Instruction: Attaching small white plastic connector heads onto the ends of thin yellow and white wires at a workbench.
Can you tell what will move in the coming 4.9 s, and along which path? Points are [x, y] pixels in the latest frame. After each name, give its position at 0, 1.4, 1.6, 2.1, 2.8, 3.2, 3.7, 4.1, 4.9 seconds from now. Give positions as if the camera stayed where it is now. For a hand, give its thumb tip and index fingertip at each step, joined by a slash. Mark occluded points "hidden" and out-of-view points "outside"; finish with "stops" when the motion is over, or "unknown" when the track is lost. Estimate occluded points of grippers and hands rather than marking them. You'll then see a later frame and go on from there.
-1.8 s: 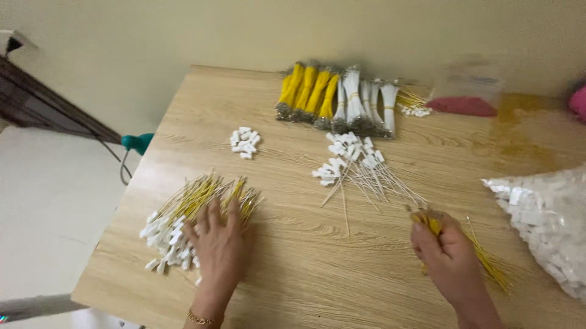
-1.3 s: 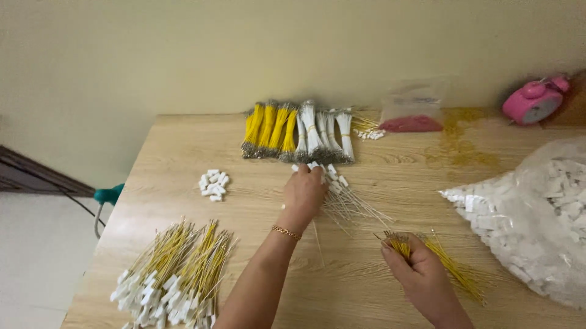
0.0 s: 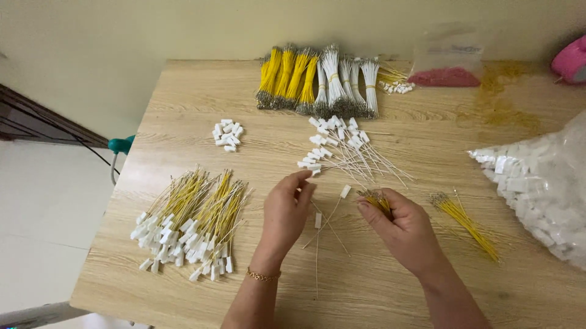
handful of yellow wires: [380, 204] [381, 212] [376, 213] [371, 218] [415, 186] [382, 202] [378, 209] [380, 207] [377, 216]
white wire with connector: [330, 212] [350, 206] [353, 210] [350, 215] [376, 193] stops
white wire with connector: [326, 222] [326, 222] [326, 222] [326, 222] [326, 222] [325, 219] [339, 215] [347, 216] [347, 220]
left hand: [313, 185]/[309, 173] [336, 194]/[339, 196] [340, 197]/[341, 202] [337, 205]/[339, 207] [313, 235]/[308, 229] [308, 202]/[307, 195] [333, 212]/[335, 205] [338, 212]/[342, 214] [324, 201]/[339, 207]
right hand: [364, 210]/[359, 204] [367, 215]/[370, 205] [362, 218]/[365, 205] [358, 222]/[361, 214] [402, 190]/[392, 184] [365, 210]/[362, 210] [358, 217]/[356, 210] stops

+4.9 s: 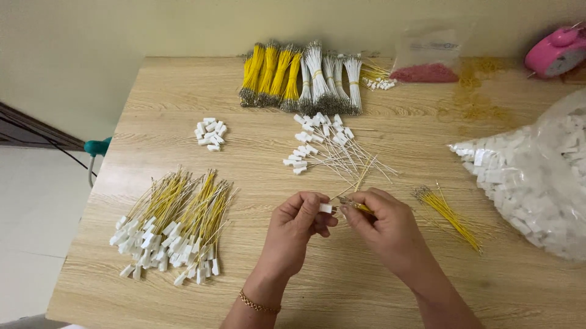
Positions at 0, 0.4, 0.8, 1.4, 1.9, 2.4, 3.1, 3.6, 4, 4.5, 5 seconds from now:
handful of yellow wires: [363, 208] [364, 208] [356, 213] [353, 219] [409, 189] [392, 202] [356, 211] [356, 214] [355, 216] [352, 214] [351, 214]
white wire with connector: [361, 181] [361, 181] [361, 181] [361, 181] [361, 181] [354, 232] [341, 239] stops
white wire with connector: [333, 209] [334, 209] [335, 212] [336, 217] hidden hidden [344, 236] stops
white wire with connector: [341, 194] [341, 194] [341, 194] [341, 194] [341, 194] [341, 194] [332, 211] [329, 217] [332, 219] stops
left hand: [312, 195]/[326, 201] [311, 195]/[326, 201] [314, 199]/[328, 202] [322, 209]/[330, 214] [334, 228]/[325, 222] [325, 230]/[321, 223] [315, 210]/[326, 208] [306, 205]/[325, 213] [313, 208]/[327, 212] stops
right hand: [346, 212]/[346, 204] [347, 215]/[347, 207] [343, 219]/[343, 208] [346, 224]/[348, 216] [399, 192]/[395, 195] [376, 209]/[372, 204] [346, 220]/[348, 211] [345, 225]/[346, 213] [342, 224]/[348, 220] stops

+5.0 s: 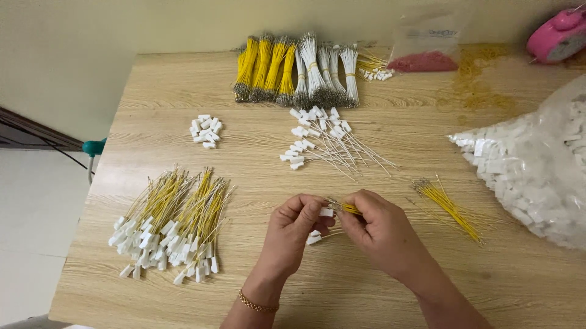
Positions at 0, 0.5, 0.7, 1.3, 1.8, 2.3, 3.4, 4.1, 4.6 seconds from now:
handful of yellow wires: [349, 208] [378, 178] [382, 168] [373, 175] [359, 189] [356, 197] [381, 171] [363, 188] [360, 191]
white wire with connector: [332, 212] [340, 219] stops
white wire with connector: hidden hidden hidden [316, 157] [329, 181] [330, 197] [341, 213] stops
white wire with connector: hidden hidden hidden hidden [318, 159] [318, 159] [318, 159] [306, 174] [334, 194]
left hand: [315, 203]/[324, 206] [317, 209]/[317, 212] [299, 178]/[290, 171] [303, 159]/[299, 157] [311, 182]/[316, 184] [307, 186]/[322, 192] [310, 189]/[301, 188] [301, 174]/[293, 167] [317, 195]/[324, 188]
right hand: [341, 216]/[347, 213] [367, 184]/[362, 191] [375, 177]/[375, 181] [358, 183]/[354, 182] [341, 197]/[340, 190] [343, 206]/[348, 196] [371, 178]/[363, 180] [348, 196]/[343, 193] [348, 198]/[351, 193]

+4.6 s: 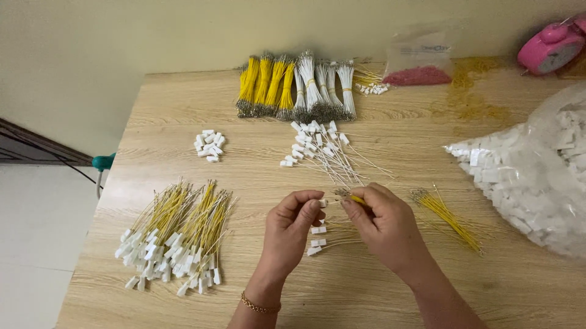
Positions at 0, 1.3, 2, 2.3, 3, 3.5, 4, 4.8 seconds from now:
handful of yellow wires: [356, 198] [347, 203] [367, 181] [364, 182] [359, 199] [360, 197] [356, 199] [359, 186]
white wire with connector: [331, 202] [332, 209] [343, 220] stops
white wire with connector: [309, 166] [309, 166] [300, 164] [308, 168] [334, 199] [333, 200] [335, 205] [341, 218]
left hand: [316, 203]/[322, 196] [328, 208]/[333, 205] [289, 165]/[279, 157] [293, 171]/[284, 168] [329, 201]/[329, 198] [315, 199]/[323, 196] [318, 203]/[326, 200] [319, 208]/[324, 208]
right hand: [344, 205]/[347, 200] [339, 209]/[342, 208] [361, 185]/[359, 192] [352, 189]/[353, 193] [340, 206]/[341, 206] [348, 204]/[349, 198] [342, 208]/[345, 204] [353, 195]/[350, 206]

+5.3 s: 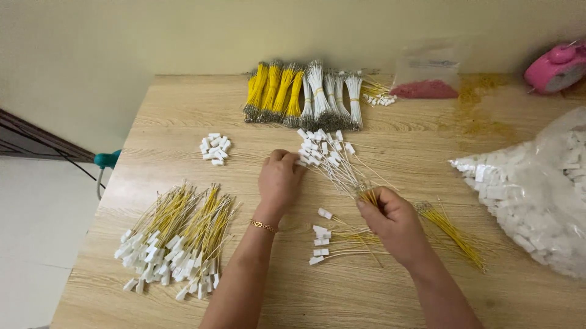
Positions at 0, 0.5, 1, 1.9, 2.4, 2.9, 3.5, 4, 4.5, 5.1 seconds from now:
handful of yellow wires: [369, 197] [357, 208] [363, 212] [366, 216] [366, 215] [363, 217] [362, 220] [399, 189] [381, 194] [370, 196]
white wire with connector: [313, 168] [333, 202] [343, 215] [345, 220] [345, 224] [344, 222] [343, 224] [351, 222] [353, 227] [353, 227]
left hand: [304, 167]/[298, 157] [318, 208]/[323, 202] [334, 215]/[338, 214] [330, 216]/[336, 210] [333, 214]/[339, 218] [331, 217]/[336, 214] [332, 219]/[336, 215] [325, 218]/[328, 216] [311, 167]/[309, 162] [318, 173]/[318, 169]
right hand: [361, 204]/[361, 209] [348, 215]/[346, 213] [349, 219]/[347, 218] [351, 225]/[353, 227] [351, 223]/[352, 223] [349, 224]/[352, 226] [348, 225]/[351, 227] [382, 189]/[376, 200] [368, 196]/[362, 197] [356, 200]/[354, 199]

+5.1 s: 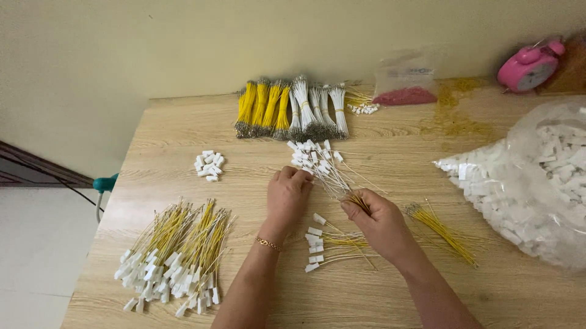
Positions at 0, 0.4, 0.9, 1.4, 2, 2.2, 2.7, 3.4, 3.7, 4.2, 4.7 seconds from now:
handful of yellow wires: [358, 202] [355, 206] [352, 213] [350, 213] [347, 210] [346, 213] [343, 212] [371, 196] [366, 200] [363, 206] [361, 213]
white wire with connector: [322, 187] [333, 203] [333, 214] [332, 215] [334, 218] [332, 218] [332, 218] [325, 229] [325, 229] hidden hidden
white wire with connector: hidden hidden hidden hidden hidden hidden hidden [321, 178] [326, 186] [337, 208] [334, 212]
left hand: [310, 183]/[309, 179] [320, 201]/[322, 196] [318, 212]/[325, 208] [317, 213]/[325, 210] [324, 215]/[332, 212] [322, 213]/[330, 211] [323, 214]/[330, 212] [312, 173]/[309, 169] [313, 183]/[312, 179] [328, 209]/[331, 209] [320, 211]/[325, 208]
right hand: [345, 207]/[344, 206] [344, 212]/[345, 204] [342, 220]/[346, 214] [343, 221]/[348, 215] [338, 220]/[343, 220] [338, 218]/[343, 219] [337, 217]/[345, 223] [356, 199]/[353, 200] [346, 205]/[347, 204] [345, 213]/[345, 211] [346, 216]/[346, 220]

